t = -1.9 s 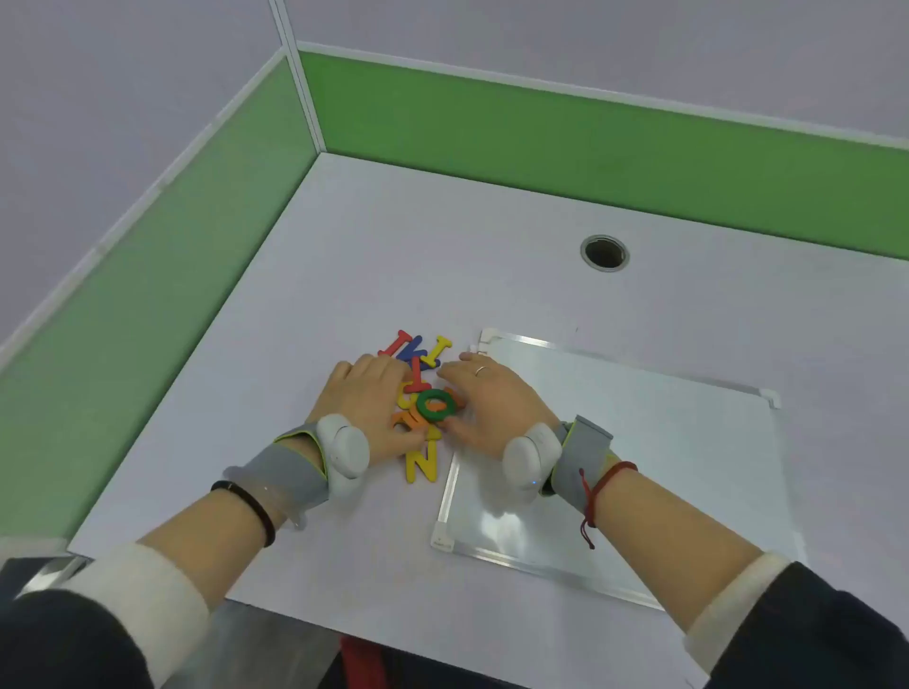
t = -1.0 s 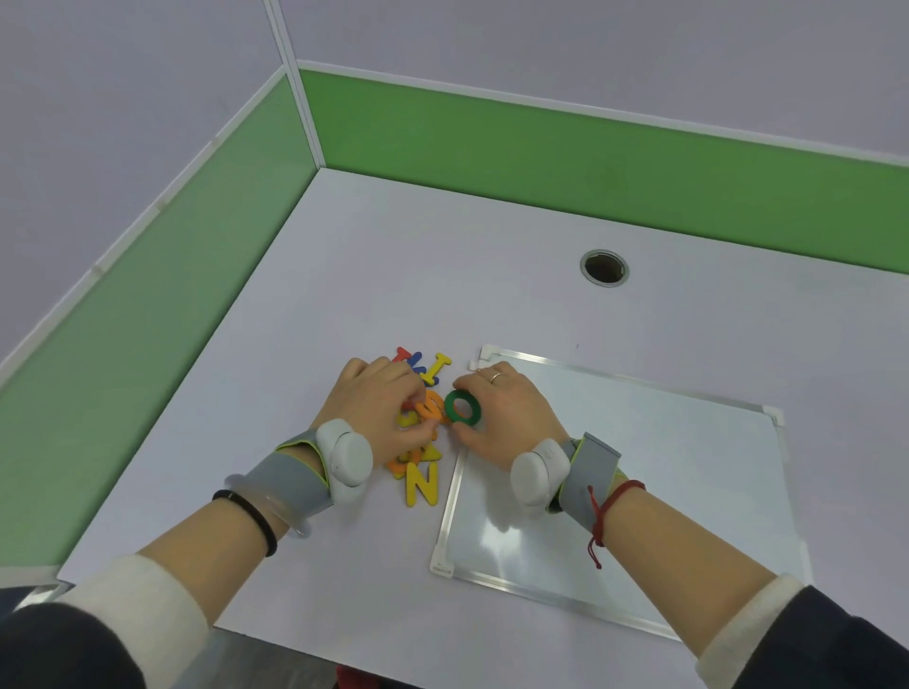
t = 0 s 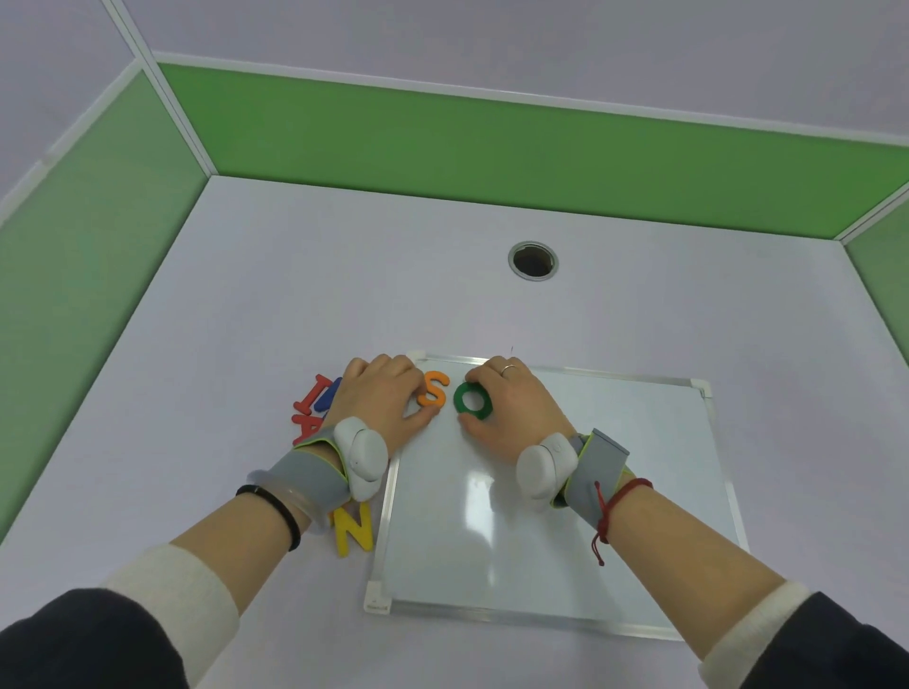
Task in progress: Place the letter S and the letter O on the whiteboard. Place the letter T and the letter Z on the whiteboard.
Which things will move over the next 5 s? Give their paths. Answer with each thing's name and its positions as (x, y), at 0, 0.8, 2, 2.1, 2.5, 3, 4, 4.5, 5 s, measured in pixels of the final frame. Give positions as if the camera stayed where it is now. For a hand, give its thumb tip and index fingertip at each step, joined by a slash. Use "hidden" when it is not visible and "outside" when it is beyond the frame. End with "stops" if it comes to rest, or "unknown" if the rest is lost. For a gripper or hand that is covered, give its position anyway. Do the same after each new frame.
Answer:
orange letter S: (433, 389) (430, 377) (426, 366) stops
green letter O: (473, 401) (472, 381) (458, 372) stops
red letter T: (337, 427) (337, 427) (337, 427) (337, 427) (337, 427) (337, 427) (337, 427) (314, 412) (320, 414)
orange letter Z: hidden hidden (366, 451) (366, 451) (366, 451) (366, 451) (358, 448) (363, 430) (371, 421)
left hand: (437, 390)/(421, 390) (435, 376)/(420, 377) (435, 372)/(429, 344) (434, 371)/(430, 344) (433, 371)/(429, 346) (400, 377)/(397, 344) (342, 441)/(337, 388) (319, 423)/(304, 400) (300, 403)/(320, 392)
right hand: (465, 408)/(467, 381) (468, 391)/(462, 367) (461, 381)/(463, 353) (461, 383)/(461, 354) (465, 382)/(461, 351) (454, 389)/(454, 355) (348, 461)/(373, 428) (359, 441)/(361, 398) (368, 431)/(370, 386)

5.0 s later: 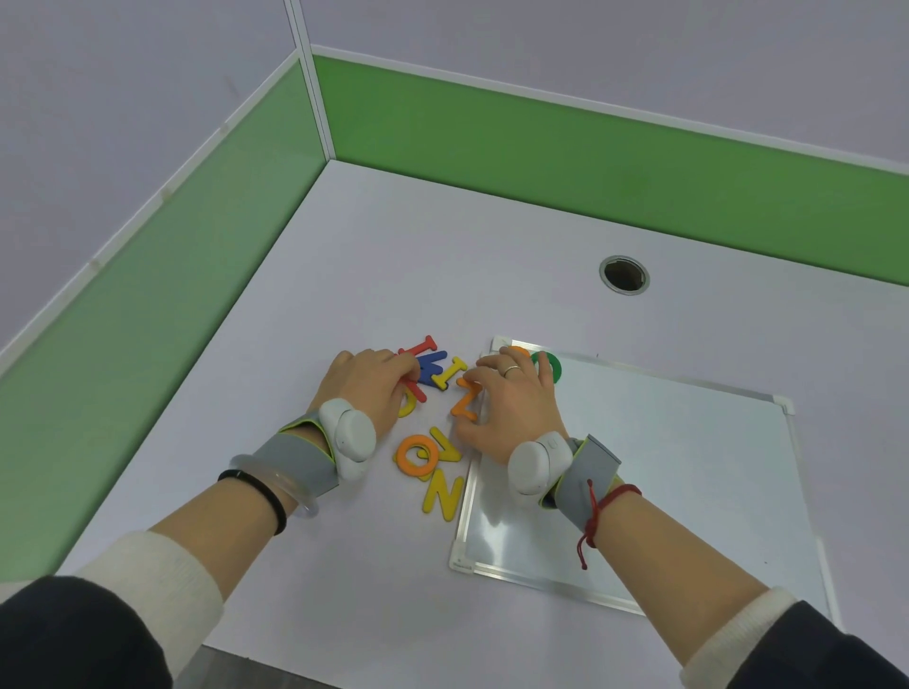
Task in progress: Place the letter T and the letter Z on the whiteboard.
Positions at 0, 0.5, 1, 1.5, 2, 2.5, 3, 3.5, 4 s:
red letter T: (413, 388) (469, 381) (558, 379) (578, 374) stops
orange letter Z: (466, 401) (512, 395) (595, 398) (612, 395) (597, 382) stops
left hand: (398, 375)/(413, 368) (477, 389)/(466, 374) (578, 399)/(571, 338) (589, 390)/(600, 337) (579, 388)/(578, 347) (577, 382)/(572, 353) (575, 379)/(573, 352) (576, 380)/(573, 352) (579, 387)/(571, 329)
right hand: (457, 411)/(461, 370) (508, 406)/(510, 370) (589, 406)/(590, 374) (612, 407)/(609, 375) (603, 390)/(595, 362) (603, 393)/(593, 371) (597, 391)/(591, 368) (600, 389)/(588, 367) (606, 389)/(594, 362)

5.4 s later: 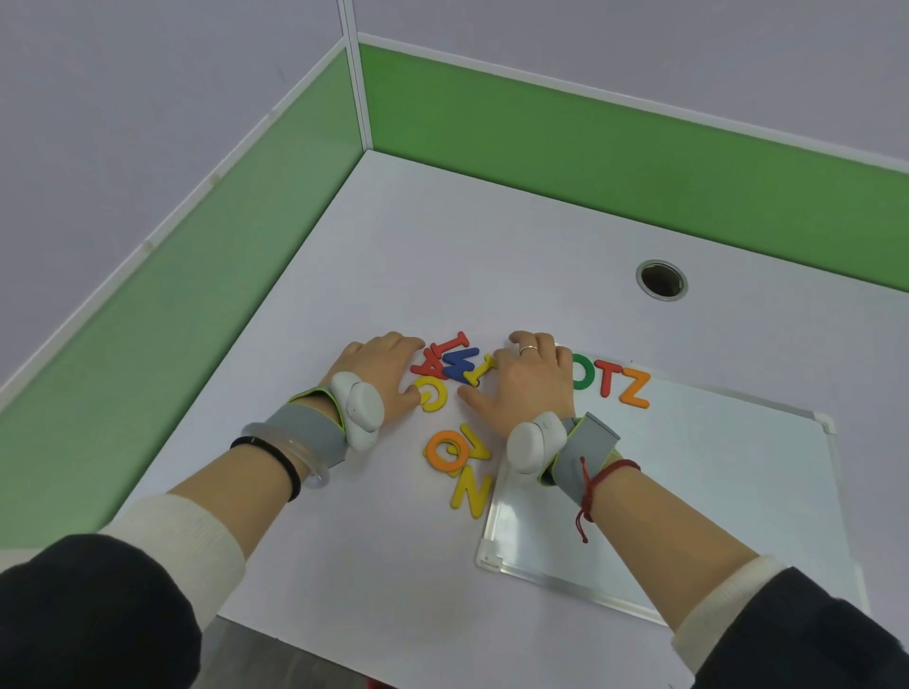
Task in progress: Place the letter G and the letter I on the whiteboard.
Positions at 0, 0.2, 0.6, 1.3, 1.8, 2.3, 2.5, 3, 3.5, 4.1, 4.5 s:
yellow letter G: (429, 393) (429, 393) (432, 394) (430, 394) (441, 391) (520, 389) (557, 392) (648, 400) (663, 393) stops
yellow letter I: (480, 369) (481, 368) (478, 369) (487, 367) (491, 371) (554, 394) (597, 400) (694, 404) stops
left hand: (423, 382)/(423, 338) (421, 384)/(423, 352) (434, 399)/(439, 366) (430, 395)/(439, 375) (445, 402)/(442, 376) (531, 403)/(528, 369) (562, 407)/(559, 375) (660, 411)/(648, 384) (673, 400)/(665, 374) stops
right hand: (461, 382)/(497, 361) (472, 376)/(495, 358) (479, 380)/(489, 353) (484, 379)/(493, 341) (488, 385)/(495, 344) (551, 412)/(551, 366) (592, 419)/(593, 375) (687, 420)/(690, 381) stops

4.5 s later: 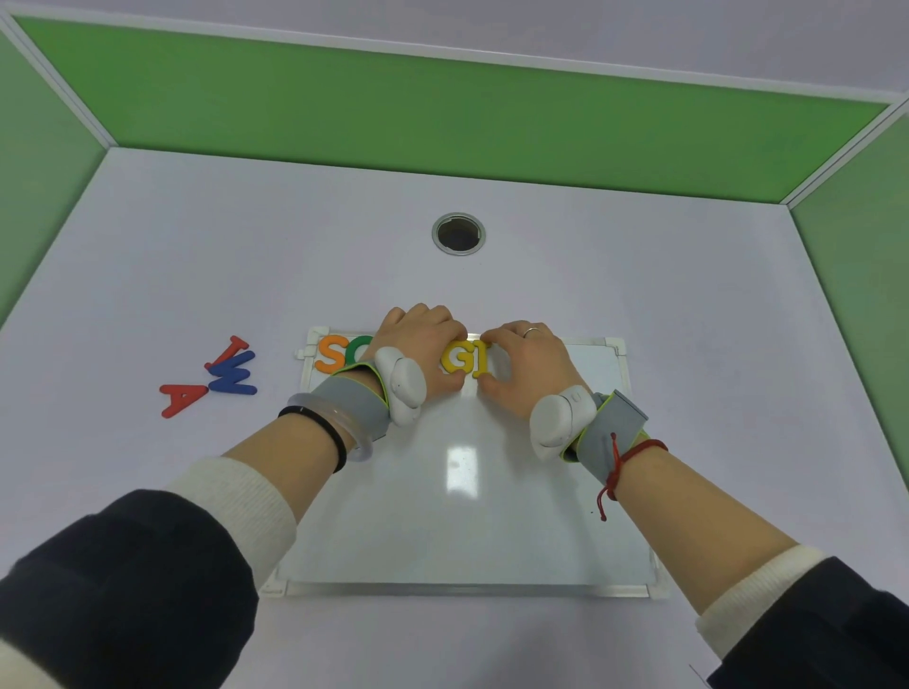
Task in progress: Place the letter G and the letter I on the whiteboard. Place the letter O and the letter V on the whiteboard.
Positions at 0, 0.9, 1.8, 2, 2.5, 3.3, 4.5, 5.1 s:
orange letter O: (231, 480) (231, 480) (231, 480) (231, 480) (218, 474) (198, 455) (199, 456) (233, 434)
yellow letter V: (268, 461) (268, 461) (268, 461) (268, 461) (258, 460) (251, 446) (232, 449) (269, 425)
left hand: (466, 362)/(466, 336) (431, 374)/(416, 320) (216, 433)/(234, 386) (221, 464)/(220, 411) (196, 488)/(202, 449) (188, 470)/(188, 408) (191, 472)/(188, 423) (229, 452)/(225, 405)
right hand: (480, 374)/(482, 335) (443, 376)/(446, 325) (265, 438)/(277, 385) (257, 459)/(273, 405) (266, 450)/(262, 434) (242, 465)/(232, 431) (230, 456)/(238, 431) (269, 423)/(281, 403)

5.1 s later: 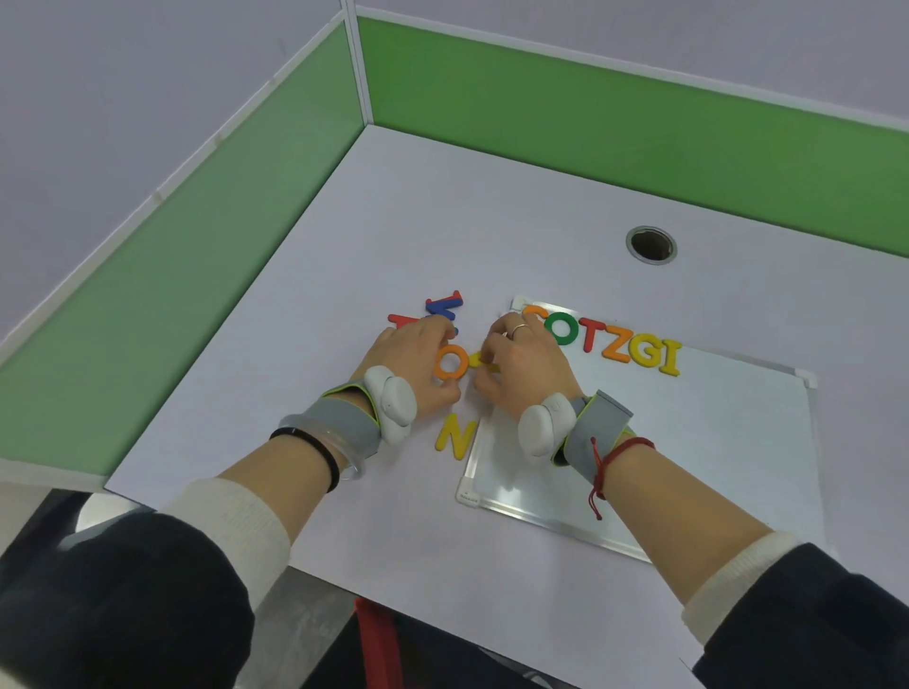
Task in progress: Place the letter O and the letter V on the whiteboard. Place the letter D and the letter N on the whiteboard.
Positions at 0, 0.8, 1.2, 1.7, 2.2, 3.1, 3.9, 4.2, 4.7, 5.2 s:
orange letter O: (450, 362) (687, 383) (722, 374) (707, 366) (701, 363) stops
yellow letter V: (481, 362) (704, 391) (739, 392) (728, 378) (722, 373) (717, 371) (726, 371) stops
left hand: (452, 375)/(449, 338) (676, 398)/(674, 342) (705, 385)/(706, 348) (689, 374)/(696, 349) (700, 373)/(692, 344) (705, 363)/(699, 354) (647, 369)/(641, 329) (543, 359)/(538, 324) (436, 385)/(429, 344) (419, 389)/(402, 363)
right hand: (484, 360)/(489, 348) (713, 400)/(706, 397) (757, 406)/(746, 399) (744, 390)/(736, 384) (716, 376)/(728, 379) (726, 389)/(723, 377) (672, 379)/(666, 348) (570, 381)/(568, 346) (457, 425)/(470, 391) (436, 442)/(447, 412)

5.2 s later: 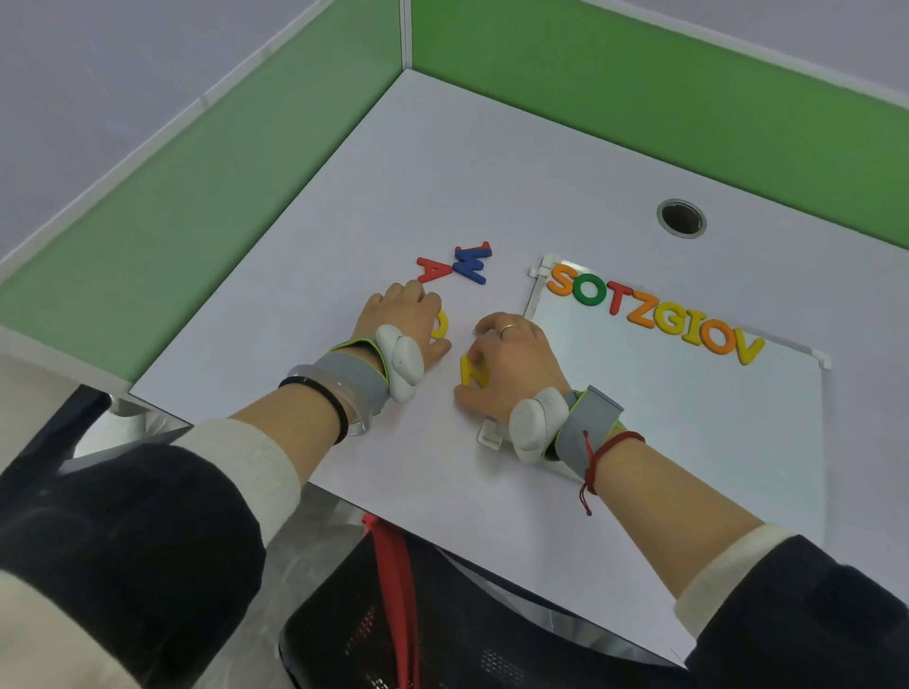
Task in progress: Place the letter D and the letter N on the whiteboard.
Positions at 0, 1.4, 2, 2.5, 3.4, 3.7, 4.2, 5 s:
yellow letter D: (439, 325) (526, 317) (683, 354) (766, 373) (772, 358) (767, 355) (764, 346) (759, 352)
yellow letter N: (473, 372) (557, 348) (703, 380) (785, 390) (785, 365) stops
left hand: (445, 333)/(429, 306) (525, 330)/(529, 290) (683, 366)/(690, 326) (766, 381)/(771, 345) (774, 365)/(774, 338) (769, 363)/(766, 333) (759, 351)/(755, 323) (754, 356)/(751, 331)
right hand: (460, 383)/(472, 358) (551, 347)/(574, 330) (709, 381)/(726, 365) (791, 394)/(811, 388) (789, 366)/(807, 359) (784, 367)/(800, 360) (787, 363)/(801, 363) (788, 370)/(806, 343)

